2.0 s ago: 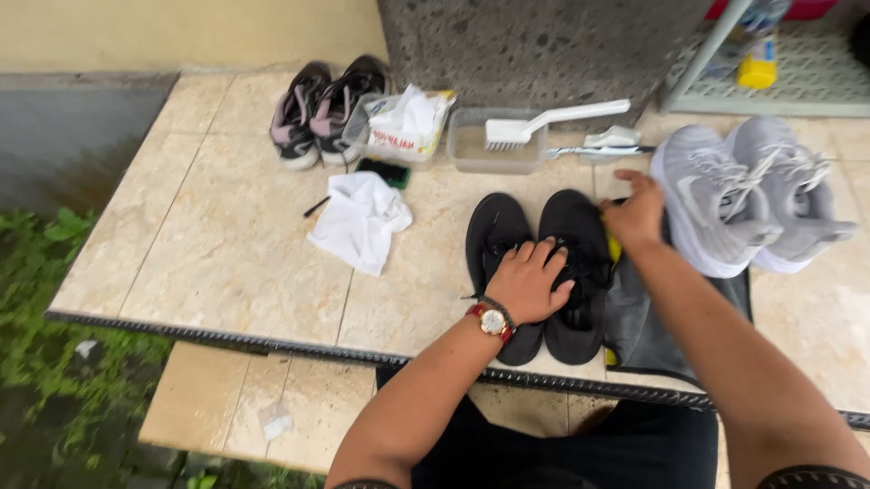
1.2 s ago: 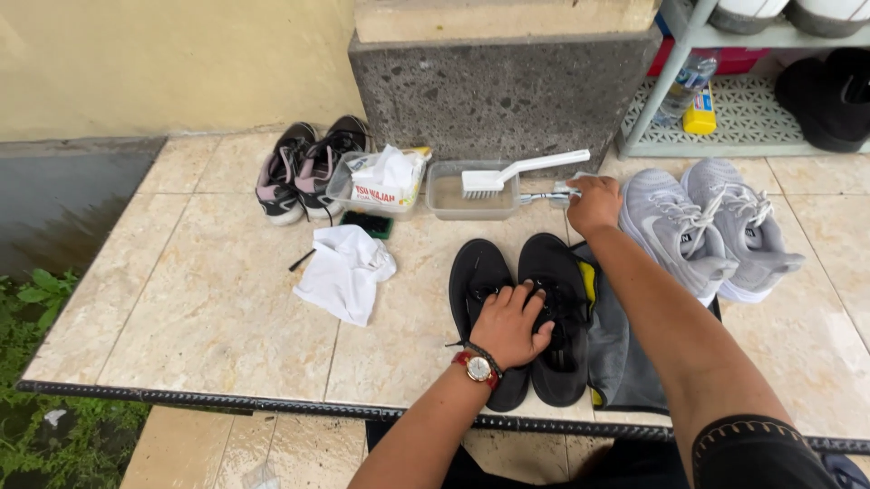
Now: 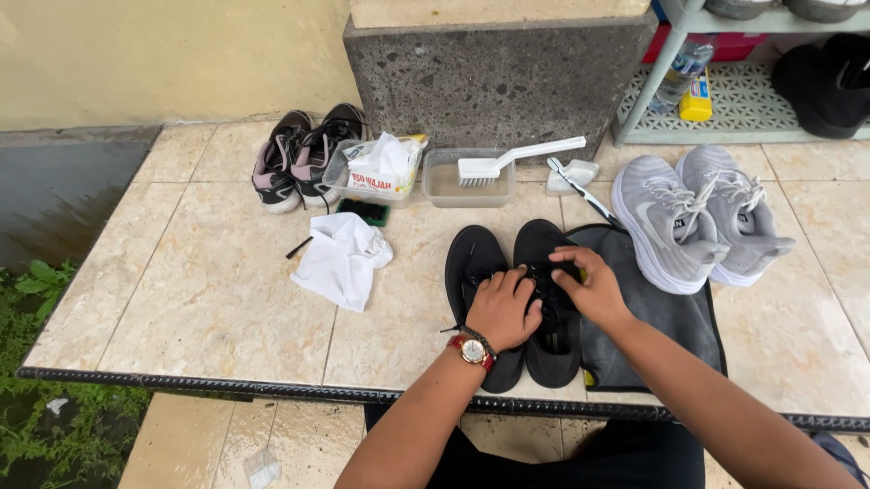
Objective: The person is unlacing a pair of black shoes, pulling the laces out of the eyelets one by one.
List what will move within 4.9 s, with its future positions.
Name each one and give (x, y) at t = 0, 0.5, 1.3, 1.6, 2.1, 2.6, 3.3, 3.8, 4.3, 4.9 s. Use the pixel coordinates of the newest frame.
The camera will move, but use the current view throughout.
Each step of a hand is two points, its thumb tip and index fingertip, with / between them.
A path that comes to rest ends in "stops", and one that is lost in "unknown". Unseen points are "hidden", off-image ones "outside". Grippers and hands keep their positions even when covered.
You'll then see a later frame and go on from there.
black shoelace: (546, 283) (558, 304) (551, 294) (554, 293) (560, 291) (548, 297) (553, 300) (604, 338) (547, 303) (549, 301)
left hand: (540, 303)/(531, 286) (542, 302)/(531, 299) (555, 304)/(541, 310) (543, 303)/(538, 301) (535, 306)/(532, 297) (537, 302)/(538, 295) stops
right hand: (554, 272)/(551, 257) (565, 312)/(571, 309) (557, 300)/(554, 290) (567, 296)/(562, 302) (621, 273)/(606, 276) (552, 311)/(556, 284) (567, 314)/(568, 320) (686, 308)/(683, 310) (544, 326)/(556, 312) (552, 305)/(556, 304)

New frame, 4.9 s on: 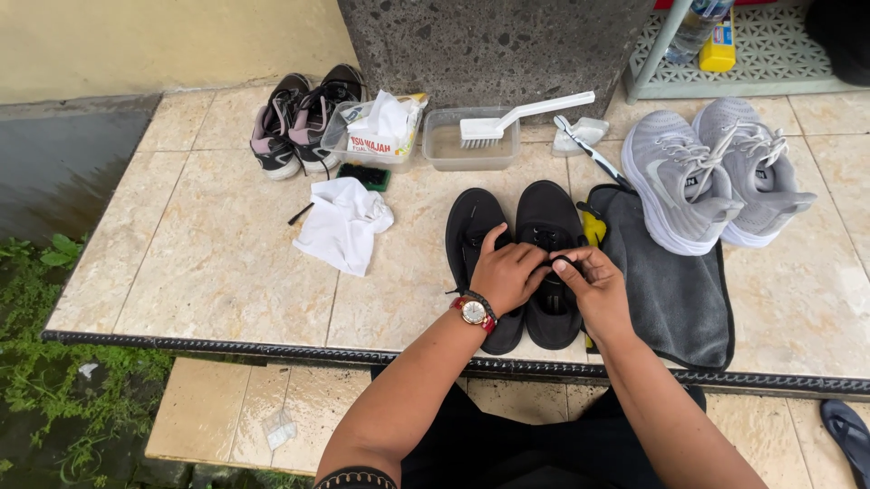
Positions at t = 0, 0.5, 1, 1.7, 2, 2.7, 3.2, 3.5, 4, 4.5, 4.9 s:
black shoelace: (552, 258) (560, 256) (579, 250) (570, 252) (589, 242) (544, 257) (565, 271) (560, 254) (550, 265) stops
left hand: (549, 265)/(544, 260) (550, 259)/(546, 259) (549, 262)/(550, 247) (564, 239)/(567, 235) (571, 240)/(576, 241) (460, 203)/(486, 199) (558, 275)/(605, 259) (534, 266)/(542, 242) (538, 267)/(533, 265) (531, 260)/(522, 260) (520, 263)/(513, 246)
right hand: (556, 263)/(560, 263) (583, 249)/(580, 255) (611, 241)/(607, 239) (567, 265)/(571, 257) (624, 242)/(624, 238) (560, 274)/(569, 264) (571, 265)/(565, 242) (580, 261)/(586, 244) (549, 275)/(567, 248) (576, 266)/(589, 253) (563, 268)/(565, 255)

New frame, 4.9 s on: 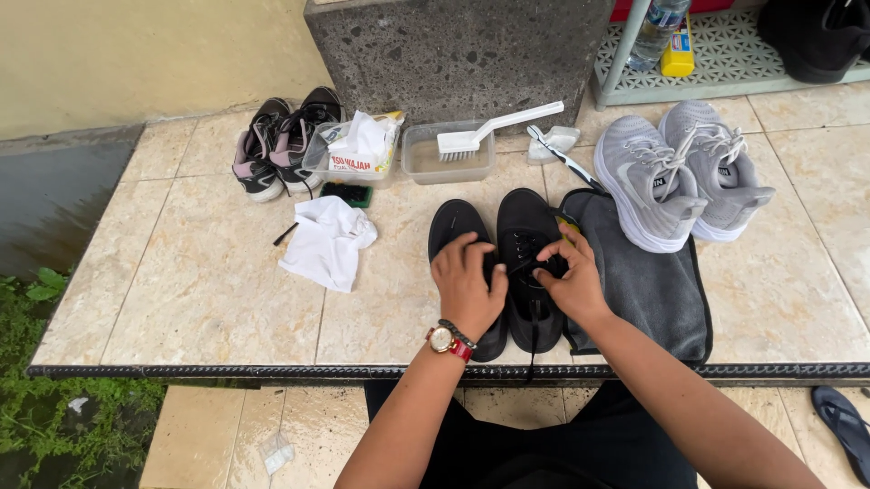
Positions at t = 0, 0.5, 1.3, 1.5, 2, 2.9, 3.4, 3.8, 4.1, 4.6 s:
black shoelace: (525, 265) (527, 266) (537, 258) (537, 256) (579, 252) (529, 256) (531, 256) (529, 256) (530, 258) (528, 251)
left hand: (498, 269)/(490, 253) (456, 292)/(446, 271) (513, 263)/(514, 254) (510, 262)/(510, 255) (505, 270)/(510, 263) (508, 268)/(506, 266) (502, 271)/(500, 265) stops
right hand: (540, 272)/(541, 259) (540, 267)/(545, 260) (555, 258)/(558, 258) (558, 255)/(563, 255) (672, 223)/(685, 223) (534, 272)/(549, 245) (549, 269)/(550, 266) (543, 270)/(546, 261) (548, 273)/(550, 266) (537, 242)/(534, 231)

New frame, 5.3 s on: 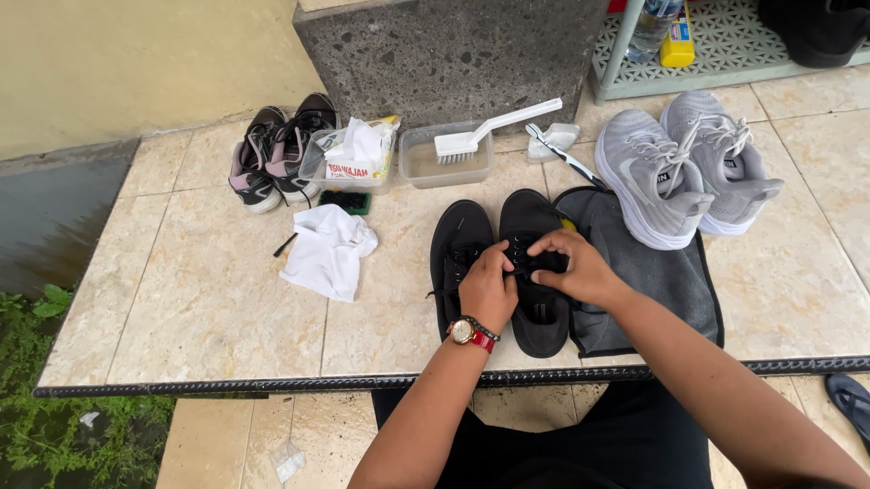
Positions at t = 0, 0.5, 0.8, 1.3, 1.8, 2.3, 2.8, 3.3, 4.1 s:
right hand: (532, 276)/(530, 253) (539, 269)/(539, 252) (557, 248)/(554, 240) (538, 274)/(541, 258) (546, 262)/(545, 256) (563, 248)/(562, 245) (550, 262)/(550, 249) (541, 271)/(543, 252) (546, 263)/(555, 239)

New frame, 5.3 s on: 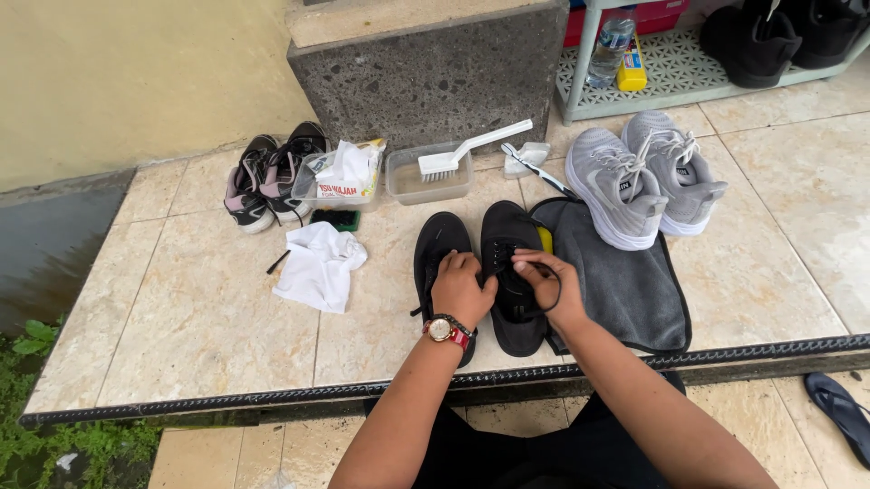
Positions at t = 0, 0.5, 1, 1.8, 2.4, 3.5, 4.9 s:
black canvas shoe: (515, 278) (516, 276) (493, 281) stops
black shoelace: (526, 269) (540, 271) (513, 284) (513, 284) (485, 271) stops
left hand: (490, 278)/(478, 273) (490, 285)/(478, 277) (467, 282)/(458, 284) (470, 292)/(455, 276) (468, 276)/(462, 279) (470, 275)/(464, 269) (463, 248)/(457, 249)
right hand: (513, 261)/(512, 256) (552, 252)/(558, 235) (554, 251)/(556, 233) (530, 251)/(519, 256) (486, 253)/(483, 251) (484, 248)/(484, 252) (514, 265)/(511, 263)

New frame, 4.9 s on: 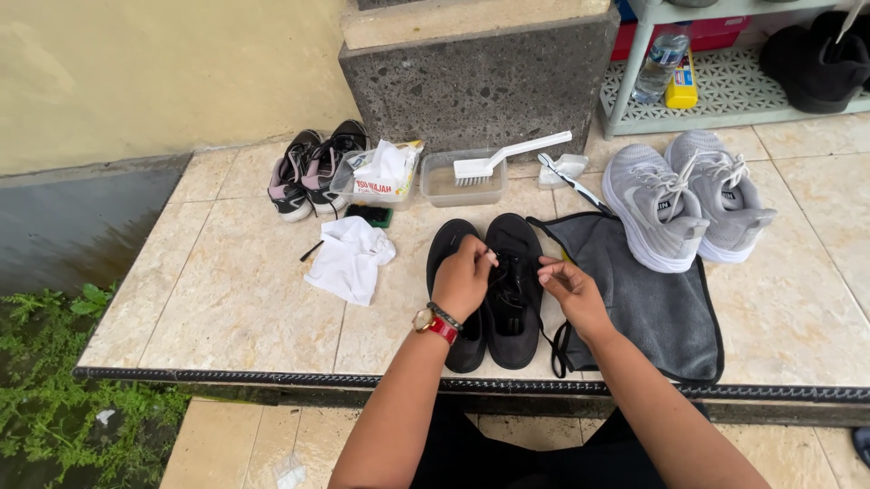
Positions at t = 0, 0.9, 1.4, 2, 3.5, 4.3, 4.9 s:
black shoelace: (511, 278) (510, 275) (503, 271) (498, 270) (508, 266) (510, 269) (543, 263)
left hand: (491, 255)/(485, 256) (493, 283)/(490, 273) (486, 279)/(481, 275) stops
right hand: (541, 276)/(538, 274) (535, 282)/(536, 276) (523, 283)/(524, 280) (509, 279)/(512, 274) (537, 278)/(530, 253) (518, 274)/(519, 271) (602, 229)/(593, 233)

